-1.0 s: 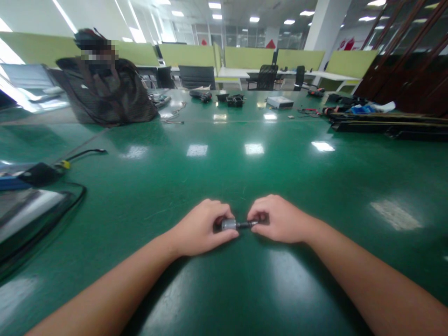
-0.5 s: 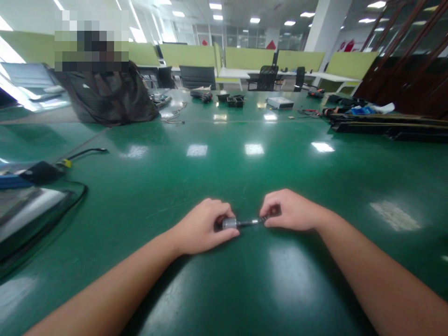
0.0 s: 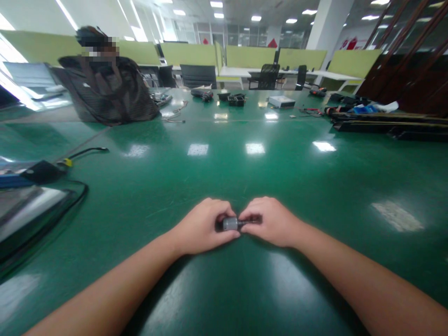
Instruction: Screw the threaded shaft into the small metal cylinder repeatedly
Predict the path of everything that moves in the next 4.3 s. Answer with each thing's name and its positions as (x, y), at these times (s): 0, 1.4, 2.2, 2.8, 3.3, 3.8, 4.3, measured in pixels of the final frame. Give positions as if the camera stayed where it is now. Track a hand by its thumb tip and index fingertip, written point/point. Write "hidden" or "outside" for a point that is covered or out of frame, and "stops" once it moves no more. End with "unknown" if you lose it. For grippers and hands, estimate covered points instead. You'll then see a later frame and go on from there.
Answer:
small dark threaded shaft piece: (249, 221) (250, 222) (254, 222) (257, 221) (261, 220) (265, 219) (248, 221)
right hand: (242, 230)/(238, 225) (245, 229)/(241, 227) (249, 229)/(245, 227) (254, 229)/(251, 226) (257, 228)/(254, 225) (264, 226)/(262, 224) (243, 228)/(239, 226)

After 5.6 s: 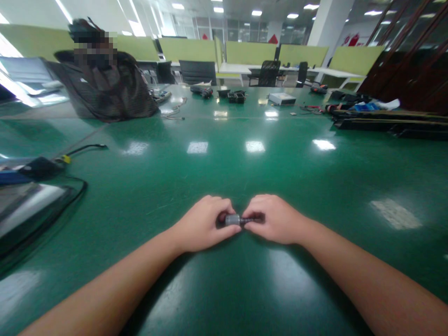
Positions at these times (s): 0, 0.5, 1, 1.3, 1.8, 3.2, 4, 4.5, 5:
small dark threaded shaft piece: (251, 219) (256, 219) (258, 219) (259, 219) (259, 219) (264, 218) (252, 218) (252, 219) (251, 222)
right hand: (246, 226)/(243, 226) (251, 227)/(247, 225) (254, 226)/(251, 224) (255, 226)/(252, 224) (255, 226)/(252, 225) (261, 225)/(257, 223) (247, 226)/(243, 223) (248, 226)/(243, 224) (245, 228)/(243, 226)

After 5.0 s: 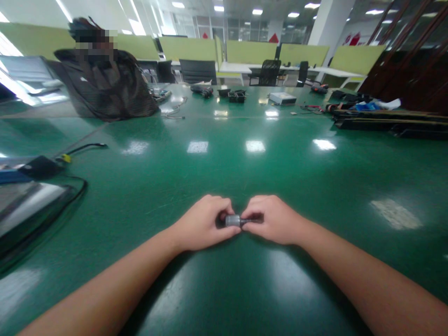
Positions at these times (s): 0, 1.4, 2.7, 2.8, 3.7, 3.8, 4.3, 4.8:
small dark threaded shaft piece: (250, 220) (267, 218) (250, 219) (250, 219) (254, 220) (255, 219) (258, 219) (261, 218)
right hand: (244, 226)/(242, 225) (266, 226)/(263, 223) (246, 226)/(241, 224) (245, 226)/(240, 224) (250, 226)/(244, 225) (250, 226)/(245, 224) (255, 225)/(250, 225) (259, 225)/(254, 224)

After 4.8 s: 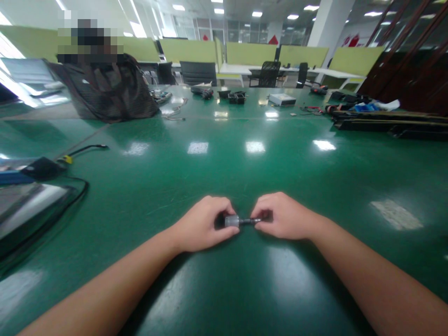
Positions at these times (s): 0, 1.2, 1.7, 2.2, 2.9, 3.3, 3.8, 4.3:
small dark threaded shaft piece: (261, 218) (265, 218) (253, 219) stops
right hand: (259, 225)/(254, 224) (267, 224)/(263, 222) (249, 227)/(246, 223) (245, 225)/(242, 223) (245, 226)/(241, 224) (247, 225)/(243, 224) stops

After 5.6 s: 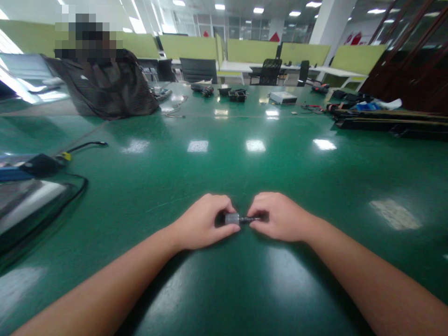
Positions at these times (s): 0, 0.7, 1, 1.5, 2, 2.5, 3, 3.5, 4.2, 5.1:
small dark threaded shaft piece: (257, 217) (263, 215) (267, 214) (264, 213) (250, 217) (250, 218) (249, 219) (249, 218) (252, 219) (256, 217)
right hand: (253, 224)/(250, 223) (263, 222)/(259, 220) (268, 221)/(264, 219) (261, 220)/(258, 218) (246, 225)/(243, 223) (247, 225)/(241, 222) (244, 226)/(240, 224) (244, 226)/(240, 224) (248, 226)/(244, 224) (252, 224)/(248, 222)

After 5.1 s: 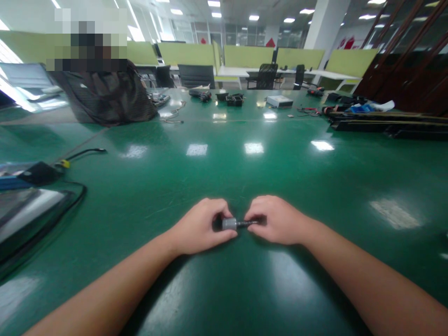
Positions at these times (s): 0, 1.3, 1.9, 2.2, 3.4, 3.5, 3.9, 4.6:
small dark threaded shaft piece: (255, 221) (263, 221) (247, 222) (247, 223) (257, 222) (258, 221) (267, 218) (248, 222)
right hand: (251, 228)/(247, 226) (264, 226)/(260, 224) (240, 228)/(239, 225) (243, 230)/(238, 227) (253, 227)/(248, 227) (255, 227)/(250, 227) (267, 225)/(263, 222) (244, 231)/(242, 225)

